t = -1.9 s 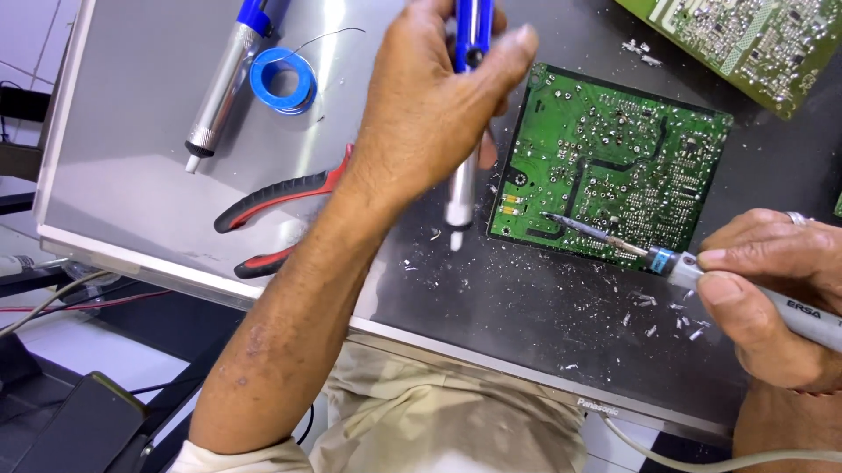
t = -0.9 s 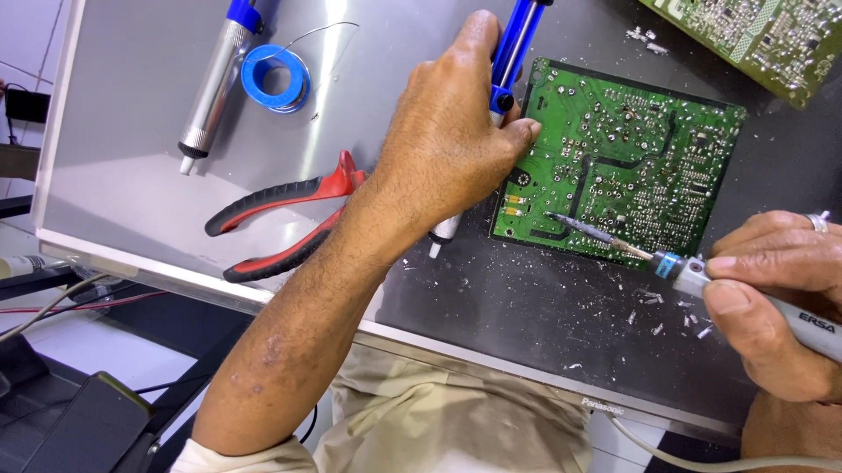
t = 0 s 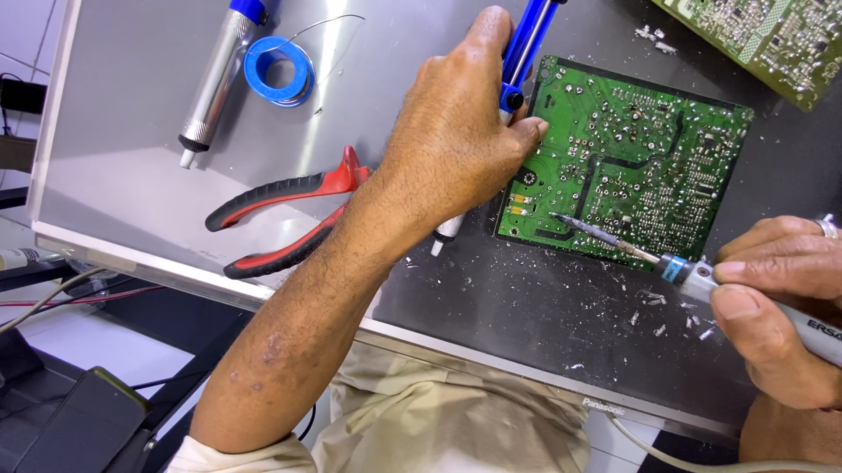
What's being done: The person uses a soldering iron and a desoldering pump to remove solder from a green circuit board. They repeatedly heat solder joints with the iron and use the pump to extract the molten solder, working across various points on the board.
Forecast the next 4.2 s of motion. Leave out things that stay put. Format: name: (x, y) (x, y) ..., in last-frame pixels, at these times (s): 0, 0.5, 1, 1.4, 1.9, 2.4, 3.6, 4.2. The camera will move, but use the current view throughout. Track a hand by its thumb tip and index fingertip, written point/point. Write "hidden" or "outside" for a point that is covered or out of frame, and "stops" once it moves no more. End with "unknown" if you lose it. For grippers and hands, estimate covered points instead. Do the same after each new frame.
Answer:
blue and silver desoldering pump: (505, 113) (506, 113) (506, 114) (509, 117) (510, 116) (511, 116) (509, 118) (581, 46)
gray soldering iron: (730, 296) (730, 296) (730, 297) (722, 309) (720, 312) (719, 312) (721, 297) (767, 299)
left hand: (536, 125)/(506, 75) (538, 125)/(504, 73) (537, 123)/(506, 74) (536, 125)/(507, 74) (535, 126)/(505, 74) (536, 125)/(503, 76) (535, 127)/(505, 77) outside
right hand: (724, 287)/(731, 269) (722, 289)/(729, 272) (719, 287)/(724, 273) (705, 306)/(714, 288) (700, 304)/(709, 290) (703, 303)/(714, 285) (699, 290)/(715, 272) (723, 272)/(733, 273)

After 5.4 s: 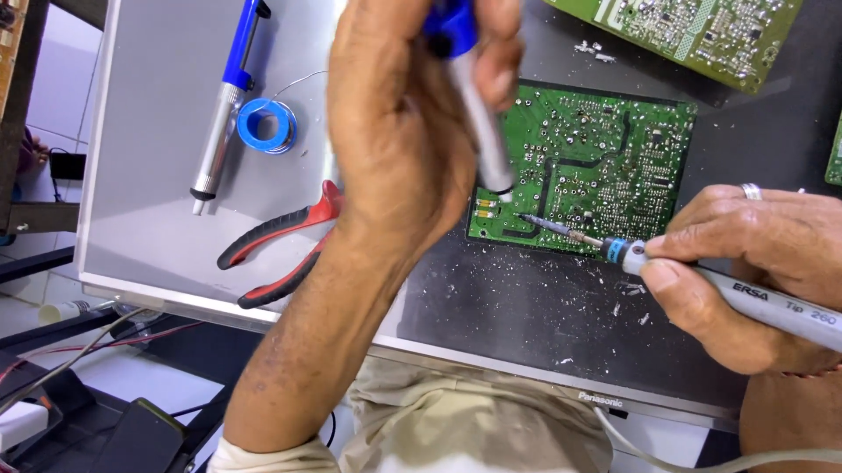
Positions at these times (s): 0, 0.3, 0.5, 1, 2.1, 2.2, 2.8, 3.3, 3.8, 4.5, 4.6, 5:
blue and silver desoldering pump: (455, 53) (497, 34) (468, 61) (475, 95) (460, 112) (462, 121) (460, 82) (464, 99) (429, 74) (403, 87) (408, 75) (436, 80)
gray soldering iron: (687, 272) (683, 274) (686, 271) (695, 278) (717, 288) (721, 290) (686, 288) stops
left hand: outside/(488, 18) (538, 21)/(557, 28) (527, 45)/(530, 39) (529, 82)/(503, 91) (472, 50)/(460, 87) (476, 49)/(462, 87) (507, 51)/(491, 78) (482, 41)/(496, 67) (421, 26)/(428, 25) (384, 49)/(417, 87) (389, 13)/(411, 61) (408, 100)/(387, 100)
right hand: (645, 258)/(652, 253) (649, 262)/(657, 252) (663, 266)/(667, 249) (678, 271)/(680, 253) (709, 279)/(710, 262) (710, 283)/(711, 264) (664, 280)/(670, 268) (664, 278)/(672, 267) (667, 277)/(670, 264) (662, 268)/(669, 255) (660, 265)/(666, 255) (662, 277)/(667, 264)

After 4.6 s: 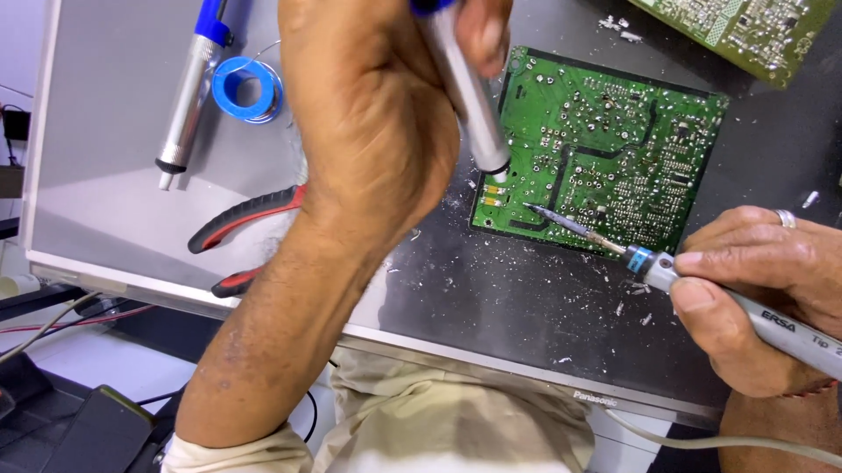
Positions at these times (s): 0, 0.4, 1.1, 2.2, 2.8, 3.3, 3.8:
blue and silver desoldering pump: (442, 33) (473, 43) (380, 198) (401, 208) (371, 194) (516, 50) (502, 88)
gray soldering iron: (704, 289) (703, 294) (701, 296) (701, 292) (740, 294) (749, 285) outside
left hand: outside/(447, 15) (436, 67)/(408, 66) (426, 192)/(349, 168) (445, 203)/(375, 182) (385, 173)/(333, 157) (579, 4)/(541, 35) (575, 59)/(535, 31)
right hand: (682, 271)/(689, 259) (681, 282)/(687, 269) (679, 285)/(680, 271) (680, 278)/(684, 266) (724, 286)/(730, 268) (746, 274)/(750, 257) outside

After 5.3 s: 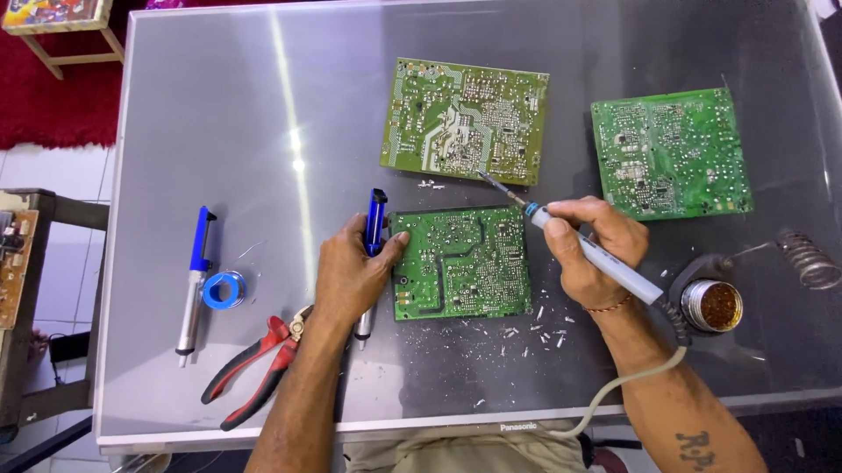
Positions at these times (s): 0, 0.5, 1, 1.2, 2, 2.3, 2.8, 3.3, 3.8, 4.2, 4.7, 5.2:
blue and silver desoldering pump: (372, 259) (371, 262) (371, 260) (374, 261) (277, 197) (293, 202) (316, 181) (338, 184) (287, 150) (370, 144) (374, 159) (376, 161)
gray soldering iron: (568, 236) (607, 273) (618, 317) (623, 324) (629, 325) (626, 325) (628, 328) (636, 317) (653, 224) (609, 196) (596, 197) (594, 196)
green circuit board with black lines: (460, 263) (460, 263) (460, 263) (461, 261) (372, 182) (380, 198) (398, 180) (420, 190) (440, 190) stops
left hand: (406, 234)/(390, 239) (406, 238)/(389, 246) (408, 234)/(392, 238) (415, 243)/(394, 248) (306, 167)/(288, 170) (323, 178)/(306, 175) (347, 159)/(328, 157) (369, 167)/(351, 163) (313, 107)/(302, 120) (378, 123)/(361, 101) (385, 148)/(367, 129) (389, 150)/(367, 134)
right hand: (554, 222)/(553, 209) (607, 276)/(589, 240) (627, 329)/(604, 287) (618, 329)/(608, 294) (634, 335)/(618, 295) (627, 333)/(613, 295) (631, 331)/(614, 294) (675, 329)/(630, 274) (642, 204)/(653, 224) (598, 174)/(608, 194) (584, 177)/(590, 190) (576, 176)/(580, 190)

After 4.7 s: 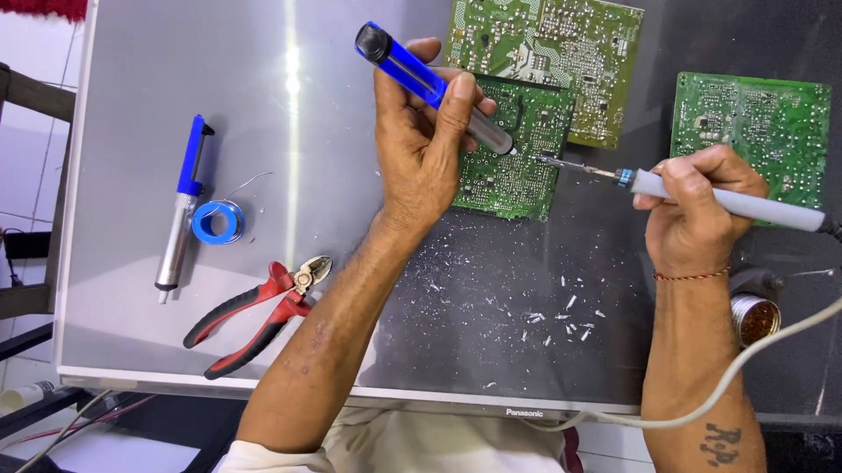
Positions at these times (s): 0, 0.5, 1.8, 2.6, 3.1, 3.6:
blue and silver desoldering pump: (441, 96) (443, 99) (487, 91) (470, 78) (451, 65) (449, 72)
left hand: (461, 83)/(438, 51) (465, 87)/(437, 59) (514, 82)/(492, 43) outside/(499, 51) (434, 12)/outside (446, 21)/(454, 1)
right hand: (672, 165)/(672, 181) (663, 161)/(660, 178) stops

